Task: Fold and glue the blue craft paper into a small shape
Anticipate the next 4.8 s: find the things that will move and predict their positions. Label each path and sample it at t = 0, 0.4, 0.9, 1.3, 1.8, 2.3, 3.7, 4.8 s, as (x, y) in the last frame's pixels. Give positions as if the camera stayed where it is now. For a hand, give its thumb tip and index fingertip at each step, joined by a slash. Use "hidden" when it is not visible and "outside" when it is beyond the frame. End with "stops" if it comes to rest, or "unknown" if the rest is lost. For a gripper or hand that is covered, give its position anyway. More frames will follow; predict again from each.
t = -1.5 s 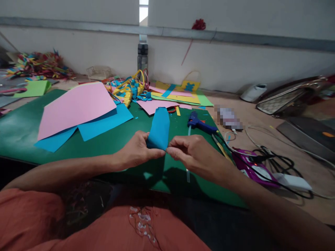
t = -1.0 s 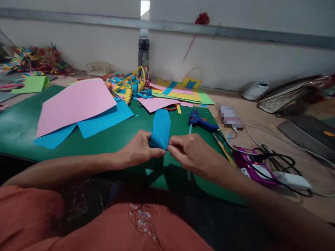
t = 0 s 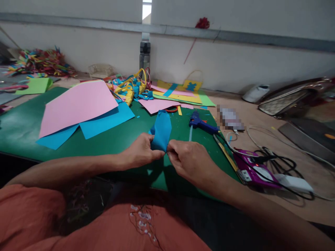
folded blue craft paper: (162, 131) (162, 131) (162, 138) (165, 125) (158, 140) (156, 141) (161, 133) (165, 128)
left hand: (163, 154)/(155, 155) (165, 153)/(152, 152) (165, 159)/(155, 158) (154, 146)/(153, 148) (145, 155)/(146, 156) (145, 155)/(145, 158) (155, 149)/(147, 149) (171, 142)/(157, 151)
right hand: (172, 151)/(171, 157) (176, 140)/(176, 147) (163, 126)/(172, 147) (178, 125)/(181, 146) (165, 143)/(161, 140) (167, 142)/(164, 147) (172, 151)/(175, 154) (175, 140)/(175, 146)

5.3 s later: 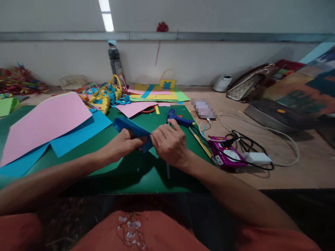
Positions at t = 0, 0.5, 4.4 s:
folded blue craft paper: (134, 131) (136, 132) (126, 131)
right hand: (151, 133)/(154, 138) (152, 133)/(150, 137) (134, 136)/(140, 153)

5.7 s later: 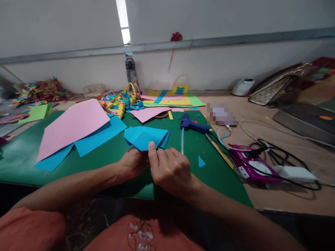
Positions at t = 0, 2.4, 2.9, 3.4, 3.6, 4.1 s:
folded blue craft paper: (147, 138) (151, 143) (153, 145) (151, 144) (149, 143) (148, 142)
left hand: (159, 146)/(147, 150) (158, 158)/(152, 159) unknown
right hand: (153, 152)/(150, 143) (149, 164)/(145, 151) (148, 166)/(143, 154) (147, 180)/(138, 166) (151, 179)/(141, 169) (167, 135)/(165, 138)

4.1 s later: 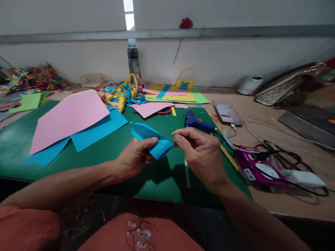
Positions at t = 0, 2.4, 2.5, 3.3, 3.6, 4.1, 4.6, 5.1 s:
folded blue craft paper: (152, 140) (129, 156) (130, 153) (130, 151) (130, 150) (128, 148) (127, 147) (129, 143)
left hand: (161, 137)/(150, 143) (147, 168)/(136, 178) (145, 157)/(138, 172) (143, 151)/(137, 166) (141, 149)/(140, 156) (139, 146)/(137, 151) (138, 145)/(137, 149) (137, 164)/(136, 151)
right hand: (175, 134)/(172, 137) (131, 158)/(140, 180) (135, 154)/(141, 176) (140, 151)/(145, 170) (141, 151)/(145, 169) (139, 149)/(143, 166) (140, 149)/(144, 165) (141, 146)/(144, 163)

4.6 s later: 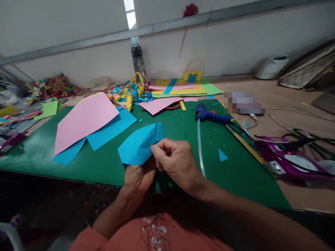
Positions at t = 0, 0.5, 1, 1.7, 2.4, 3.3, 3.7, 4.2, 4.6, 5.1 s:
folded blue craft paper: (140, 144) (142, 140) (141, 133) (144, 128) (162, 133) (163, 130) (163, 129) (163, 123) (164, 119) (158, 122)
left hand: (150, 142)/(150, 146) (151, 160)/(149, 148) (153, 151)/(152, 146) (156, 138)/(150, 148) (168, 137)/(160, 135) (171, 135)/(163, 133) (173, 135)/(161, 135) (170, 132)/(157, 133) (166, 134)/(158, 135) (164, 126)/(156, 125)
right hand: (153, 146)/(158, 161) (154, 142)/(158, 159) (155, 140)/(161, 157) (155, 144)/(158, 158) (189, 128)/(185, 132) (185, 135)/(179, 135) (187, 137)/(182, 139) (191, 130)/(188, 126) (191, 130)/(187, 129) (221, 111)/(218, 113)

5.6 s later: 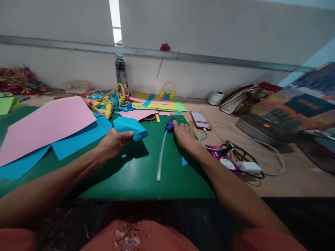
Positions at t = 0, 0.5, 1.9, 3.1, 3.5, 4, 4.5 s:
dark blue hot glue gun: (172, 125) (173, 118) (163, 133) (159, 140) (163, 134) (171, 125) (165, 126)
left hand: (136, 132)/(128, 129) (132, 129)/(126, 128) (130, 127)/(125, 126) (132, 128)/(127, 127) (131, 127)/(124, 128) stops
right hand: (180, 130)/(175, 123) (174, 126)/(172, 117) (158, 143)/(157, 140) (155, 148)/(155, 148) (159, 143)/(158, 142) (165, 133)/(166, 131) (174, 132)/(171, 119)

